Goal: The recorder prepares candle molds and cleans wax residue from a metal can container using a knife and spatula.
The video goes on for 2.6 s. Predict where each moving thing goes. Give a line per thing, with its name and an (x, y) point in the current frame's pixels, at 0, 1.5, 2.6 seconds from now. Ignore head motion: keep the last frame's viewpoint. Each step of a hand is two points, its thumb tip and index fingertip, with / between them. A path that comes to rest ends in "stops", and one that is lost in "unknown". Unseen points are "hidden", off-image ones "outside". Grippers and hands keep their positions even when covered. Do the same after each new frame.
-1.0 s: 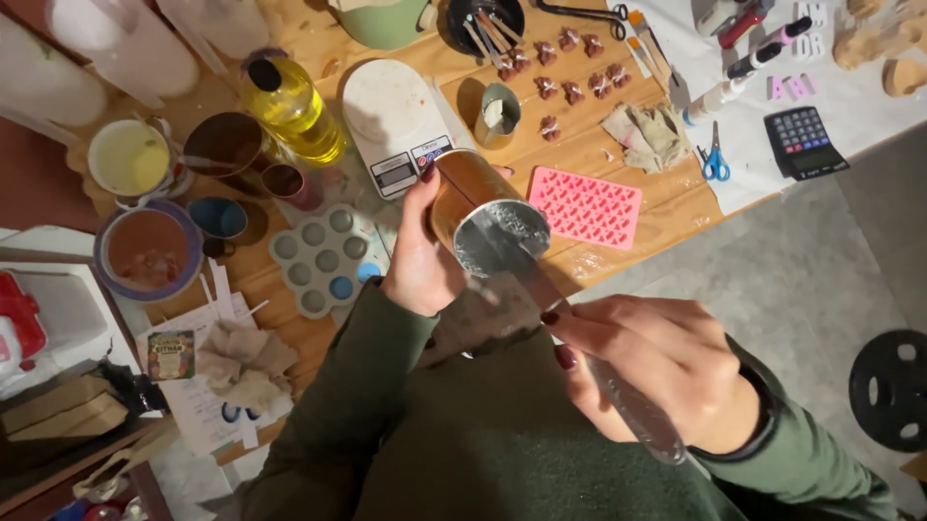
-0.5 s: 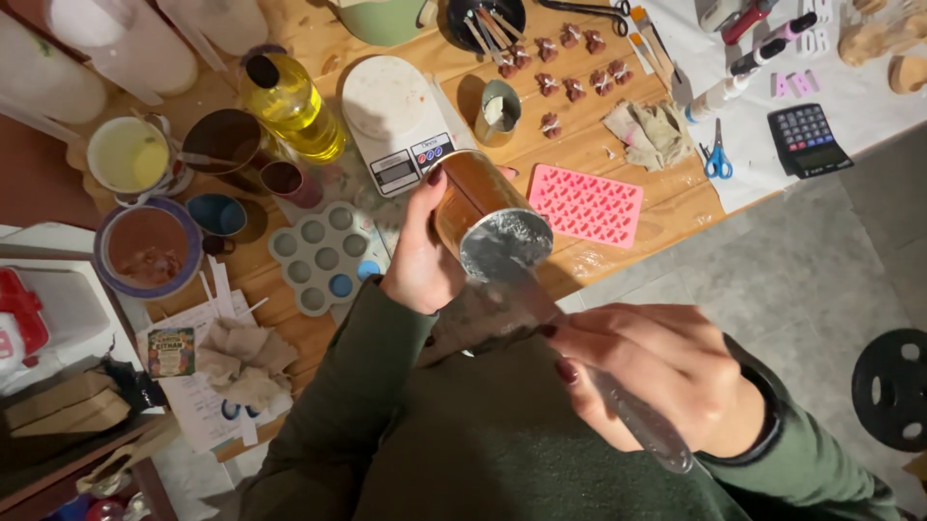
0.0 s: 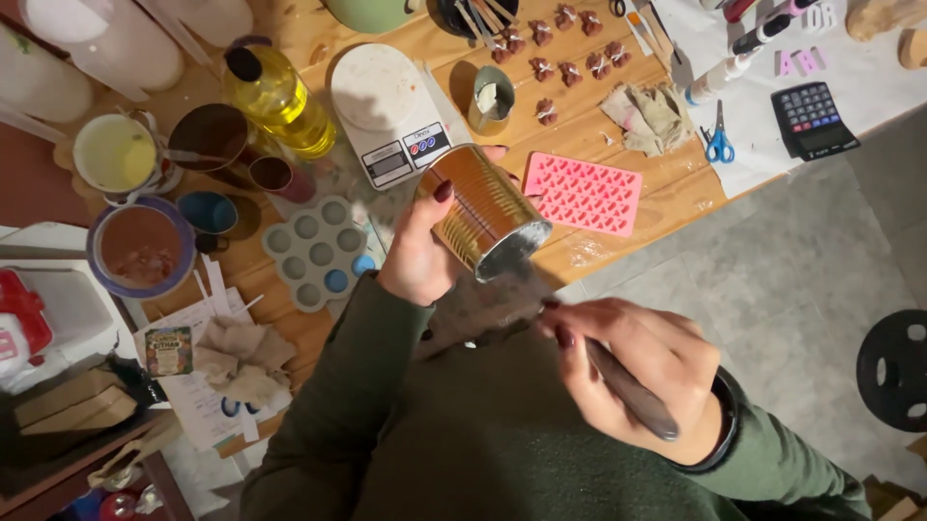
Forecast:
gold metal can: (482, 211) (462, 74) (478, 71)
metal table knife: (591, 349) (555, 97) (536, 142)
left hand: (442, 188)/(491, 154) (453, 45)/(451, 41) (497, 75)/(480, 37)
right hand: (568, 325)/(561, 311) (586, 129)/(573, 106) (538, 158)/(530, 135)

